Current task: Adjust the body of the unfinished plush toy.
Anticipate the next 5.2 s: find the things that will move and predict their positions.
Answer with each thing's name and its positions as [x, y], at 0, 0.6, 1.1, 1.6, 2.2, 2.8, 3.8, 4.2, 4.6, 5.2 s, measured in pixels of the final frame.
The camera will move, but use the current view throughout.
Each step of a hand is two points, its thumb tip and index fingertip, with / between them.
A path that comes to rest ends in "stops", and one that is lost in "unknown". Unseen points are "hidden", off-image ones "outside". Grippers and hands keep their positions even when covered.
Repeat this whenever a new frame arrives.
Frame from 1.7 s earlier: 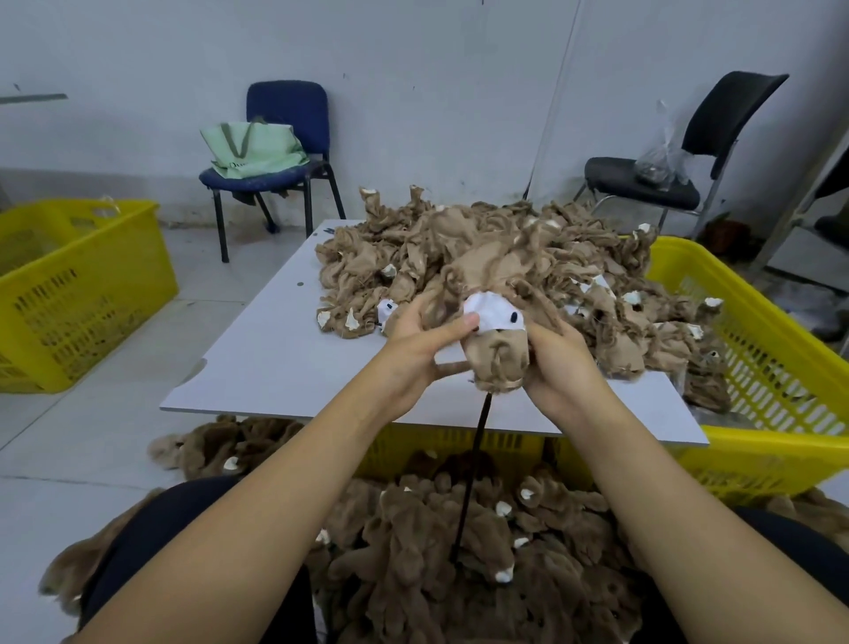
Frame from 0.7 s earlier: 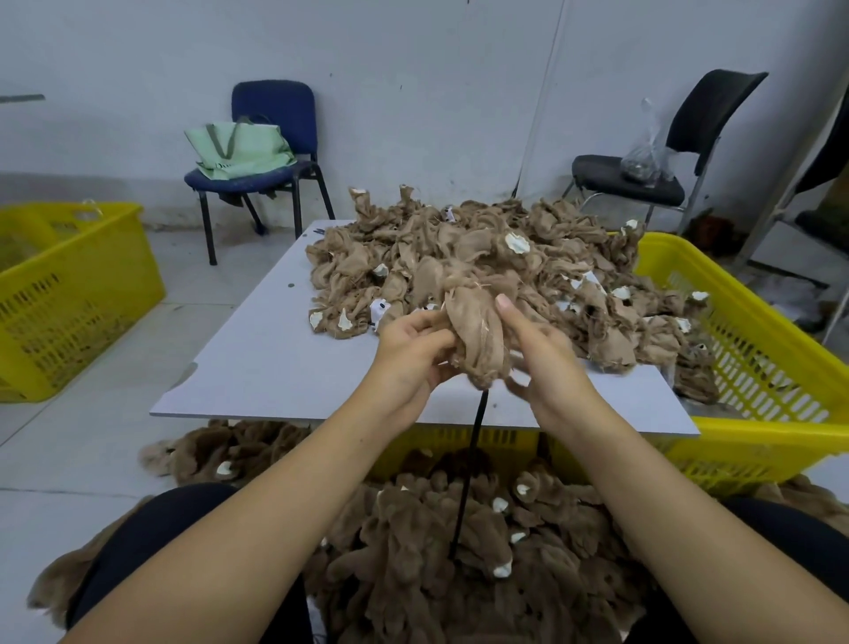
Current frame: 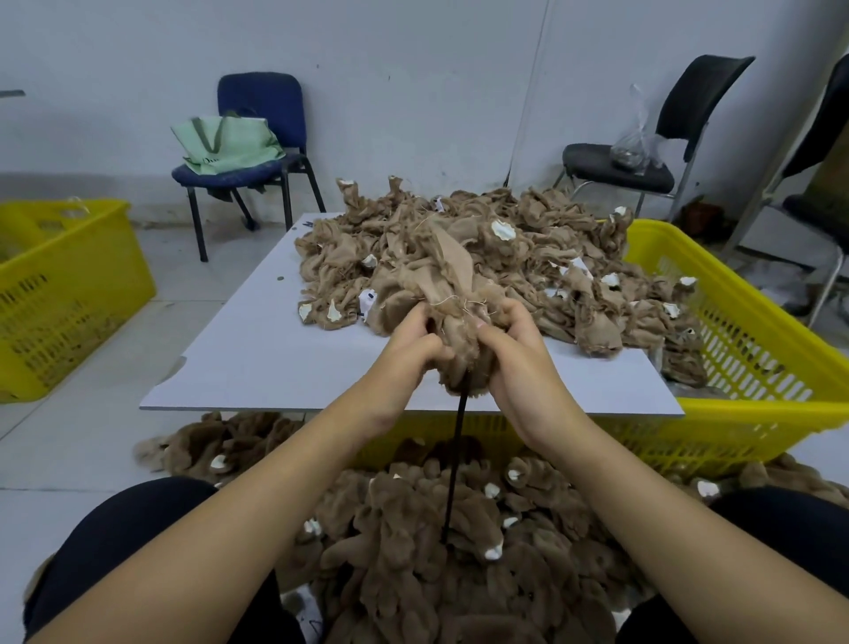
brown unfinished plush toy: [448, 308] [439, 329] [448, 341] [468, 349] [468, 393] [459, 422] [467, 399] [459, 398] stops
left hand: [452, 350]/[468, 312] [462, 362]/[481, 331] [404, 321]/[408, 318] [475, 364]/[484, 348] [454, 385]/[479, 385] [463, 372]/[462, 386] [482, 375]/[474, 375] [491, 391]/[479, 369] [475, 384]/[466, 370] [493, 384]/[466, 390]
right hand: [471, 319]/[466, 301] [438, 347]/[441, 332] [435, 358]/[437, 337] [438, 389]/[439, 342] [463, 358]/[451, 361] [465, 374]/[444, 372] [466, 408]/[470, 385] [481, 401]/[473, 403] [480, 396]/[471, 384] [473, 396]/[473, 388]

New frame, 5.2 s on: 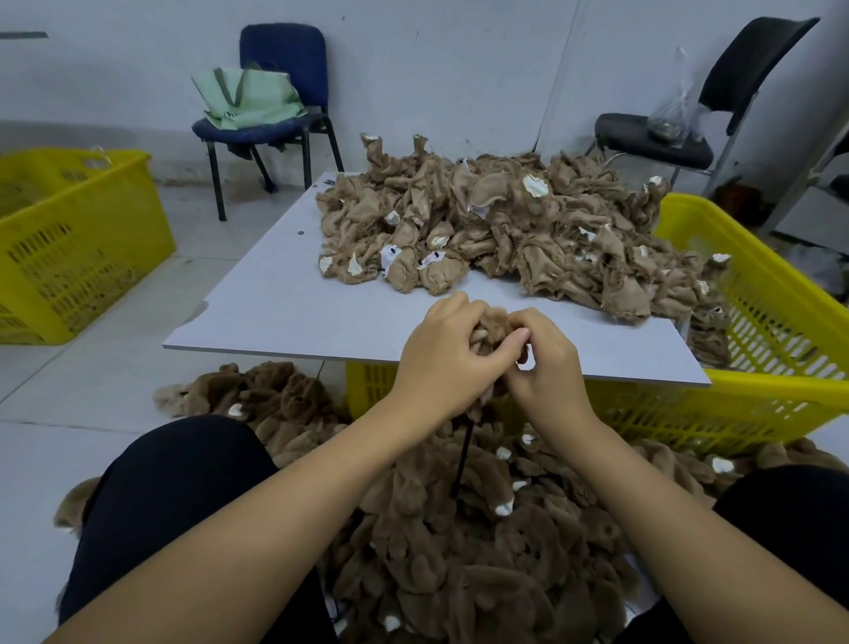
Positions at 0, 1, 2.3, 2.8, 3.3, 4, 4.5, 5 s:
brown unfinished plush toy: [486, 343] [491, 351] [484, 348] [478, 359] [487, 329] [466, 290] [483, 275] [455, 265]
left hand: [524, 327]/[493, 337] [513, 343]/[509, 348] [481, 338]/[490, 349] [505, 324]/[498, 313] [484, 330]/[489, 302] [446, 227]/[471, 230] [469, 266]/[455, 306] [436, 263]/[455, 271]
right hand: [498, 344]/[499, 336] [493, 363]/[478, 370] [509, 350]/[500, 337] [506, 358]/[501, 352] [510, 332]/[511, 328] [495, 245]/[478, 276] [513, 241]/[493, 261] [490, 242]/[508, 290]

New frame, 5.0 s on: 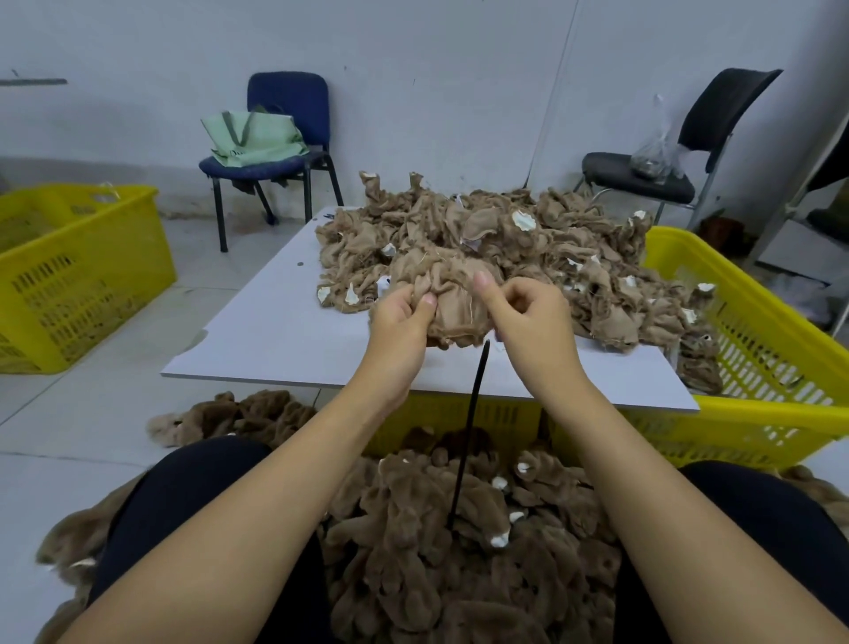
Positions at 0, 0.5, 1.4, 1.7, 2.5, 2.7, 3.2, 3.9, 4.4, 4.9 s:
brown unfinished plush toy: [446, 295] [464, 294] [469, 313] [487, 315] [477, 344] [484, 349] [477, 358] [485, 368] stops
left hand: [428, 293]/[447, 301] [459, 299]/[475, 295] [436, 343]/[440, 355] [467, 291]/[472, 279] [492, 360]/[489, 337] [488, 367]/[474, 343] [494, 370]/[492, 360] [503, 356]/[483, 369] [466, 339]/[470, 353] [471, 364]/[469, 369]
right hand: [478, 274]/[497, 318] [498, 317]/[522, 319] [457, 330]/[459, 343] [457, 340]/[462, 321] [446, 363]/[443, 364] [472, 388]/[493, 324] [447, 342]/[446, 331] [495, 331]/[484, 371] [491, 337]/[489, 345] [498, 358]/[495, 351]

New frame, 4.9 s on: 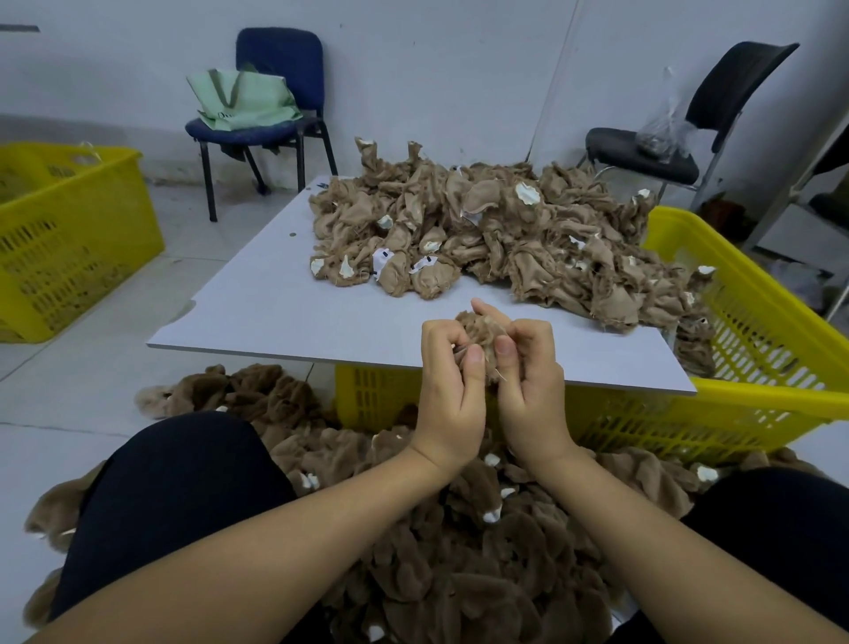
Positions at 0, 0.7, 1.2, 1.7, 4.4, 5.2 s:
brown unfinished plush toy: [482, 348] [483, 342] [472, 361] [477, 367] [478, 338] [466, 273]
left hand: [472, 340]/[470, 346] [474, 356]/[474, 351] [481, 393]/[481, 348] [448, 386]/[447, 398] [482, 381]/[468, 351] [484, 269]/[481, 279]
right hand: [500, 334]/[497, 327] [502, 345]/[496, 325] [431, 333]/[455, 316] [439, 364]/[456, 374] [434, 359]/[449, 340] [495, 285]/[494, 270]

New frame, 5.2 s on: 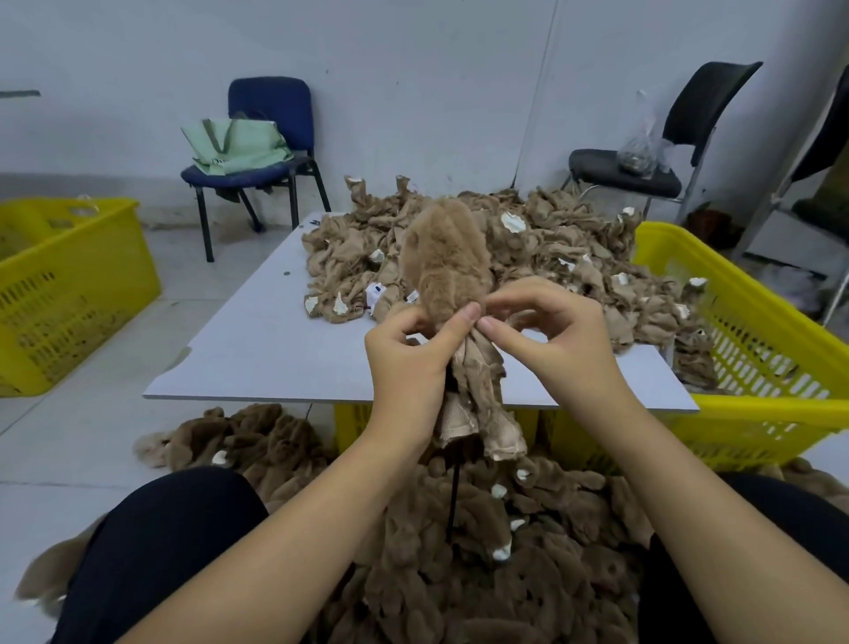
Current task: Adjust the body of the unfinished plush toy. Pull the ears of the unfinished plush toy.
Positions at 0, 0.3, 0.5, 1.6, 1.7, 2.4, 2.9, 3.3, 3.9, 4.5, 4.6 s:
brown unfinished plush toy: [454, 312] [446, 314] [453, 321] [464, 287] [461, 290] [477, 288] [460, 283] [463, 284] [475, 251] [484, 265] [484, 268]
left hand: [471, 307]/[468, 316] [458, 289]/[446, 339] [459, 289]/[454, 336] [446, 295]/[450, 303] [446, 296]/[452, 302] [472, 304]/[456, 328] [449, 301]/[425, 317] [454, 295]/[447, 311] [462, 280]/[450, 319] [444, 280]/[460, 299] [461, 304]/[472, 293]
right hand: [484, 322]/[482, 307] [478, 314]/[472, 308] [467, 316]/[472, 313] [476, 289]/[475, 292] [471, 295]/[472, 281] [475, 290]/[501, 304] [476, 292]/[477, 273] [458, 302]/[475, 269] [492, 300]/[506, 294] [490, 283]/[494, 271] [485, 289]/[492, 275]

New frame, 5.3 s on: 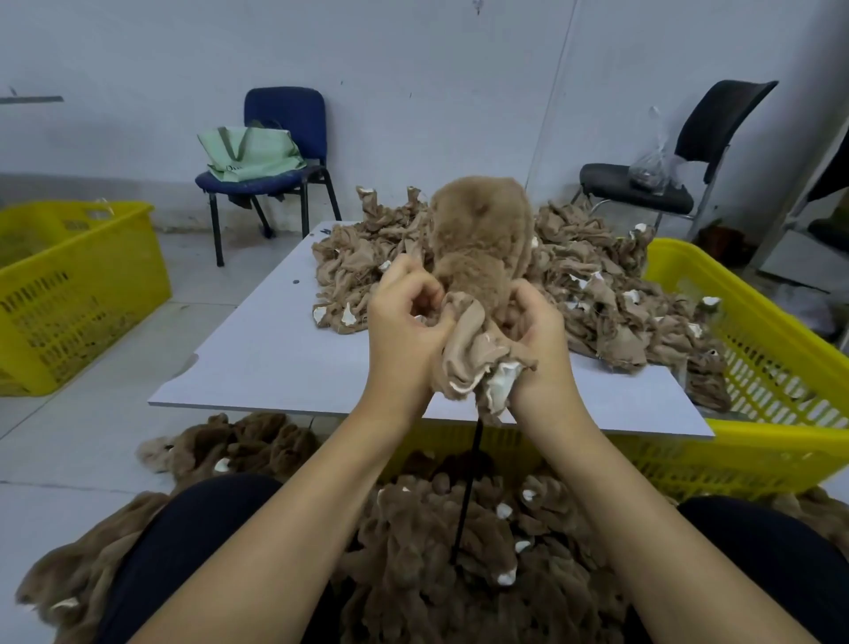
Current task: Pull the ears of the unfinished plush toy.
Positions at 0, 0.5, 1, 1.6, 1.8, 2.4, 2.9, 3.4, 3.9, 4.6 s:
brown unfinished plush toy: [478, 285] [487, 279] [525, 274] [481, 279] [492, 266] [529, 231] [511, 257] [492, 274] [529, 243] [552, 231]
left hand: [449, 304]/[434, 321] [455, 317]/[453, 326] [505, 317]/[511, 333] [446, 304]/[440, 318] [461, 300]/[464, 317] [481, 299]/[475, 301] [485, 324]/[479, 316] [466, 305]/[458, 333] [491, 325]/[485, 339] [503, 329]/[491, 335]
right hand: [479, 294]/[483, 313] [469, 328]/[493, 329] [533, 321]/[548, 318] [467, 330]/[478, 302] [472, 323]/[494, 303] [498, 304]/[504, 284] [501, 315]/[490, 296] [492, 302]/[500, 284] [517, 319]/[541, 313] [521, 316]/[544, 303]

